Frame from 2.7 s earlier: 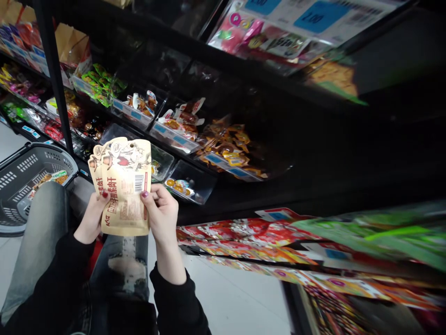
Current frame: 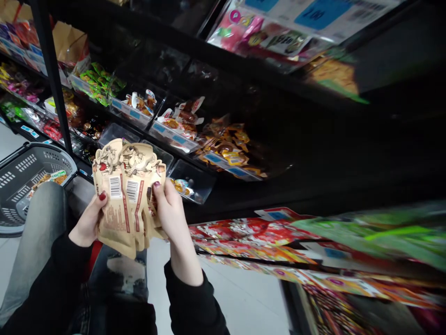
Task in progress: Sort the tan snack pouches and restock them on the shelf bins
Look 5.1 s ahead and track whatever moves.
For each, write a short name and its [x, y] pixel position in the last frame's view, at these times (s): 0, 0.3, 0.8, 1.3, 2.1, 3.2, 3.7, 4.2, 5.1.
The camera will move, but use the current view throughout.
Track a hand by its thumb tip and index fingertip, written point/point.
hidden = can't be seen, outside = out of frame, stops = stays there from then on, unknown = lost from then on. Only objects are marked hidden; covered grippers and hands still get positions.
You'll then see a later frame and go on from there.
stack of tan pouches with red print: [127, 194] [128, 197] [120, 189] [125, 186] [114, 178] [122, 198] [128, 195] [126, 192] [117, 188]
tan pouch with red print: hidden hidden hidden [132, 188] [128, 176] [181, 187] [152, 191] hidden hidden
left hand: [105, 190]/[118, 181] [110, 190]/[122, 188] [113, 184]/[123, 181] [118, 187]/[125, 192] [118, 188]/[121, 195] [105, 185]/[117, 191] [107, 185]/[118, 187] [112, 182]/[123, 185] [120, 194]/[123, 184]
right hand: [156, 180]/[148, 182] [151, 176]/[143, 176] [132, 189]/[140, 204] [148, 184]/[154, 199] [120, 205]/[114, 207] [193, 190]/[191, 197] [156, 184]/[154, 191] [169, 186]/[169, 179] [182, 192]/[179, 198]

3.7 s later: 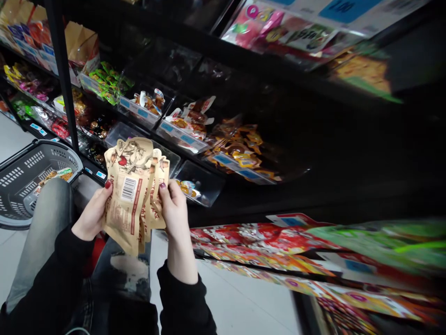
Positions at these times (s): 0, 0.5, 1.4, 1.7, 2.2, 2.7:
stack of tan pouches with red print: [134, 194] [133, 191] [124, 186] [123, 177] [120, 189] [127, 192]
tan pouch with red print: hidden hidden [189, 203] [139, 178] hidden hidden
tan pouch with red print: hidden hidden hidden hidden [124, 194] [208, 184]
left hand: [114, 182]/[125, 185] [118, 180]/[130, 183] [126, 192]/[129, 182] [125, 191]/[127, 196] [121, 191]/[122, 187] [121, 197]/[122, 188]
right hand: [163, 184]/[161, 191] [177, 185]/[177, 179] [191, 191]/[187, 198] [124, 192]/[121, 196] [124, 199]/[138, 184] [209, 182]/[209, 179]

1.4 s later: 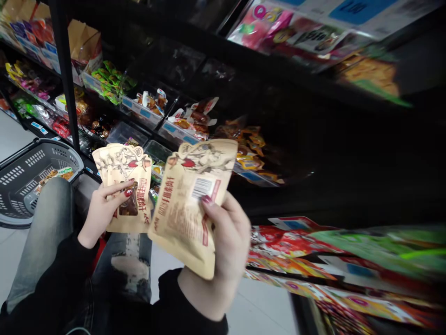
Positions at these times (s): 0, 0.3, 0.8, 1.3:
stack of tan pouches with red print: [125, 186] [125, 177] [122, 190] [129, 193]
tan pouch with red print: [193, 205] [141, 179] hidden hidden
tan pouch with red print: hidden hidden [126, 194] [211, 185]
left hand: [128, 192]/[131, 182] [127, 192]/[129, 197] [123, 192]/[124, 187] [124, 198]/[124, 189]
right hand: [194, 193]/[191, 200] [126, 192]/[123, 197] [126, 200]/[141, 184] [212, 183]/[212, 180]

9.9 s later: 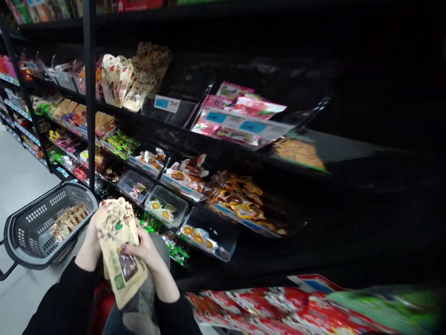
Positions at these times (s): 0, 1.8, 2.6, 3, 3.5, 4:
stack of tan pouches with green print: [121, 249] [125, 212] [109, 213] [123, 216] [128, 224] [123, 215]
tan pouch with green print: hidden hidden [171, 240] [181, 237] [126, 226] hidden
left hand: [109, 205]/[118, 208] [128, 223]/[126, 214] [104, 211]/[106, 205] [121, 220]/[121, 216] [127, 230]/[128, 223] [121, 223]/[123, 220]
right hand: [123, 246]/[122, 232] [115, 234]/[132, 216] [183, 237]/[173, 227] [170, 240]/[166, 228] [132, 234]/[147, 220] [116, 238]/[133, 223]

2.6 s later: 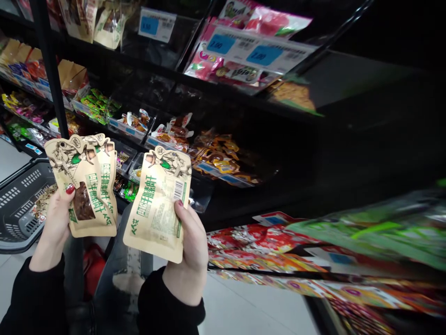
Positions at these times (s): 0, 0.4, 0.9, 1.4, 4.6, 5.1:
stack of tan pouches with green print: [85, 184] [103, 186] [109, 194] [102, 184] [97, 202] [90, 182]
tan pouch with green print: [160, 203] [170, 198] [107, 196] hidden hidden hidden
tan pouch with green print: hidden hidden hidden hidden [93, 208] [140, 201]
left hand: [76, 183]/[80, 177] [100, 191]/[101, 187] [108, 200]/[109, 193] [101, 195]/[103, 191] unknown
right hand: [173, 198]/[161, 189] [158, 203]/[152, 192] [115, 204]/[131, 186] [95, 211]/[115, 191] [114, 208]/[102, 193] [147, 203]/[136, 195]

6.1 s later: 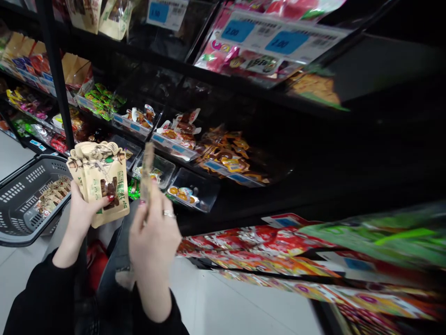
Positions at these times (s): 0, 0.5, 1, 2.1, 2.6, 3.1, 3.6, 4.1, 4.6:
stack of tan pouches with green print: [101, 181] [106, 179] [105, 194] [121, 191] [124, 192] [122, 191] [108, 191] [109, 190] [112, 197]
tan pouch with green print: [147, 172] [118, 185] hidden hidden hidden hidden hidden hidden hidden
tan pouch with green print: hidden hidden [159, 190] [124, 199] hidden hidden hidden hidden hidden
tan pouch with green print: hidden hidden hidden hidden [132, 201] [131, 198] [178, 203] [175, 203] [160, 186]
left hand: [110, 196]/[88, 178] [110, 193]/[93, 178] [95, 214]/[100, 187] [117, 202]/[113, 182] [108, 190]/[110, 179] [109, 186]/[107, 177] [99, 183]/[99, 173] [99, 183]/[100, 175] [102, 186]/[105, 178]
right hand: [142, 203]/[146, 179] [106, 204]/[117, 179] [173, 189]/[167, 193] [138, 193]/[138, 203] [154, 194]/[149, 204] [152, 193]/[148, 201] [157, 188]/[156, 198] [156, 187]/[158, 194] [180, 190]/[173, 192]

